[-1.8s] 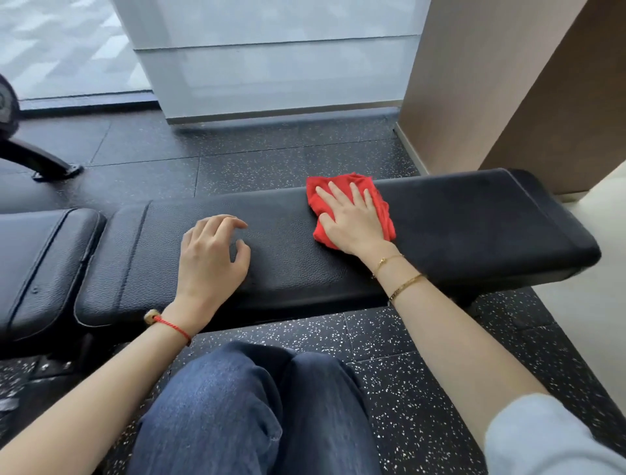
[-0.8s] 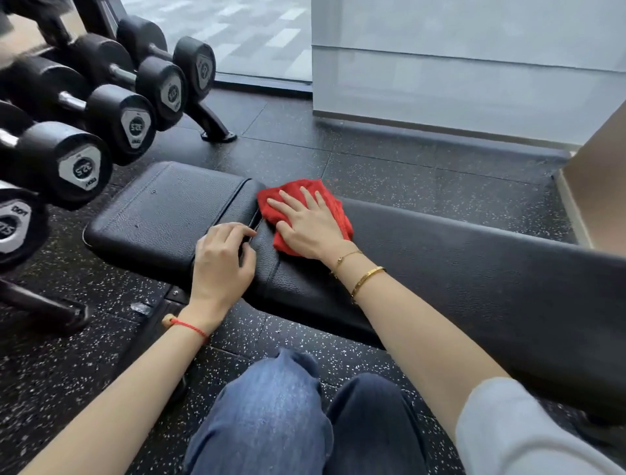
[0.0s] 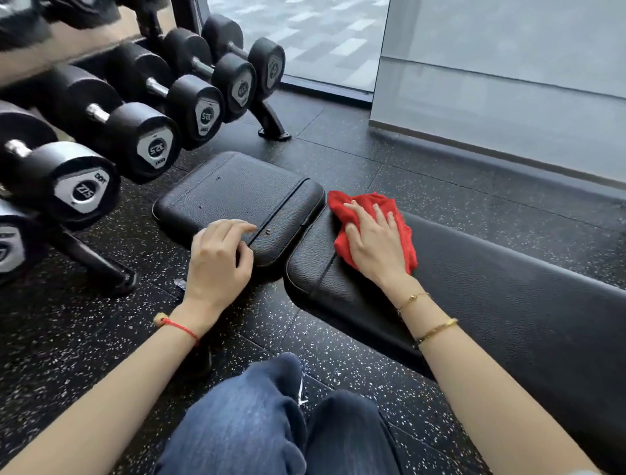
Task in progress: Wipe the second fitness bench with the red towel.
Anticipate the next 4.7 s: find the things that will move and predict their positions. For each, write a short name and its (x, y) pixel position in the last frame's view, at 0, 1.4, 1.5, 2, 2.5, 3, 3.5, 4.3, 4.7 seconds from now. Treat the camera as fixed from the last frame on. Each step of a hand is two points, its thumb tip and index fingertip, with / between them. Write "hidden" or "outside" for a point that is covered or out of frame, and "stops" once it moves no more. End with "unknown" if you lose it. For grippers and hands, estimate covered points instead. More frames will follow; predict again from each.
red towel: (374, 231) (280, 202) (277, 213) (229, 178) (242, 171) (255, 170) (291, 201) (236, 168) (242, 206)
left hand: (242, 246)/(251, 229) (227, 212)/(232, 202) (222, 212)/(227, 207) (164, 207)/(168, 189) (166, 206)/(170, 191) (180, 212)/(177, 196) (227, 224)/(222, 214) (181, 219)/(175, 202) (167, 219)/(165, 201)
right hand: (350, 223)/(345, 203) (255, 209)/(244, 185) (254, 224)/(239, 199) (204, 187)/(193, 168) (215, 175)/(210, 156) (228, 174)/(224, 155) (268, 208)/(260, 183) (211, 173)/(203, 156) (224, 220)/(206, 197)

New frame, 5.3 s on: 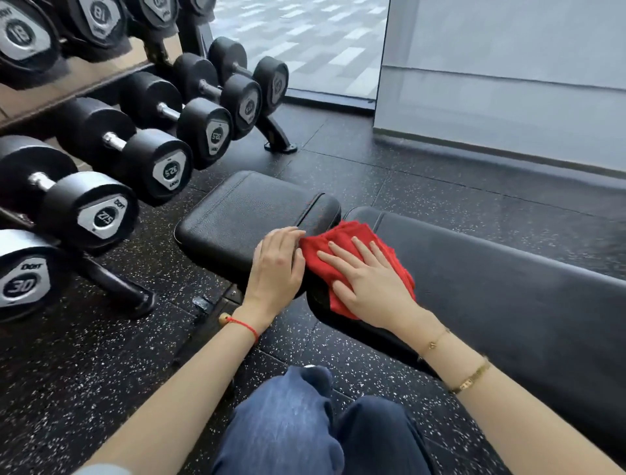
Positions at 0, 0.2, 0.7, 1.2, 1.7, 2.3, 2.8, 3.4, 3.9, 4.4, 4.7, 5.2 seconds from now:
red towel: (357, 267) (395, 258) (425, 290) (460, 303) (563, 311) outside (564, 352) (612, 348) outside outside outside outside
left hand: (297, 253)/(301, 235) (320, 259)/(323, 243) (343, 269)/(343, 255) (397, 284)/(394, 270) (421, 296)/(418, 280) (421, 298)/(420, 280) (424, 300)/(418, 280) (495, 326)/(497, 310) (500, 330)/(497, 309) (498, 329)/(498, 311) (503, 329)/(500, 312) (479, 320)/(489, 306)
right hand: (333, 279)/(319, 247) (368, 265)/(364, 233) (396, 300)/(387, 263) (425, 310)/(418, 271) (520, 303)/(521, 269) (596, 339)/(600, 301) (521, 351)/(516, 308) (562, 342)/(560, 300) outside outside outside (590, 376)/(585, 328)

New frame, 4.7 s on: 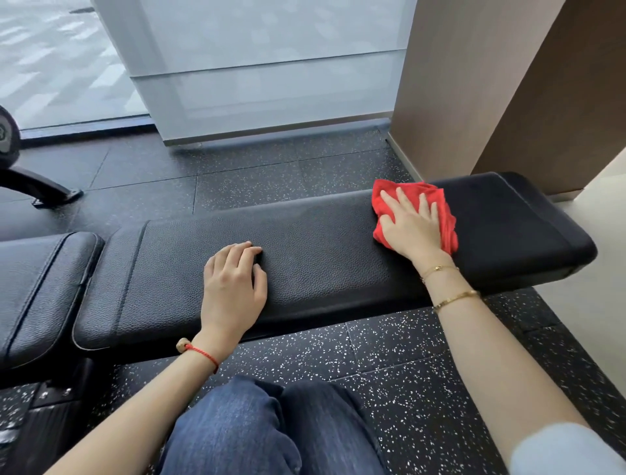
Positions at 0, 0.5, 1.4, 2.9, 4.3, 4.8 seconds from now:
red towel: (414, 215) (342, 251) (252, 256) (238, 263) (313, 239) (278, 192)
left hand: (254, 268)/(255, 255) (236, 271)/(240, 256) (150, 286)/(154, 272) (145, 286)/(147, 274) (221, 258)/(223, 248) (174, 214)/(182, 205)
right hand: (385, 217)/(384, 192) (319, 266)/(304, 235) (233, 276)/(213, 246) (212, 282)/(199, 250) (290, 240)/(284, 221) (250, 196)/(245, 176)

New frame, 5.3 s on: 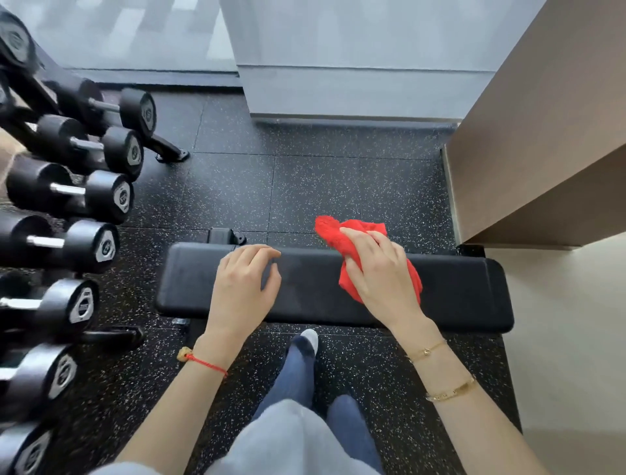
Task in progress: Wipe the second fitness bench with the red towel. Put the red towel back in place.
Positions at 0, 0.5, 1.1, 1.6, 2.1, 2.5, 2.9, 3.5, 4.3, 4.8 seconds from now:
red towel: (372, 258) (366, 212) (329, 274) outside hidden hidden hidden hidden hidden hidden
left hand: (270, 268)/(275, 259) (213, 239)/(218, 230) (196, 439)/(191, 417) outside unknown
right hand: (351, 258)/(347, 231) (341, 211)/(334, 177) (316, 295)/(275, 266) outside unknown

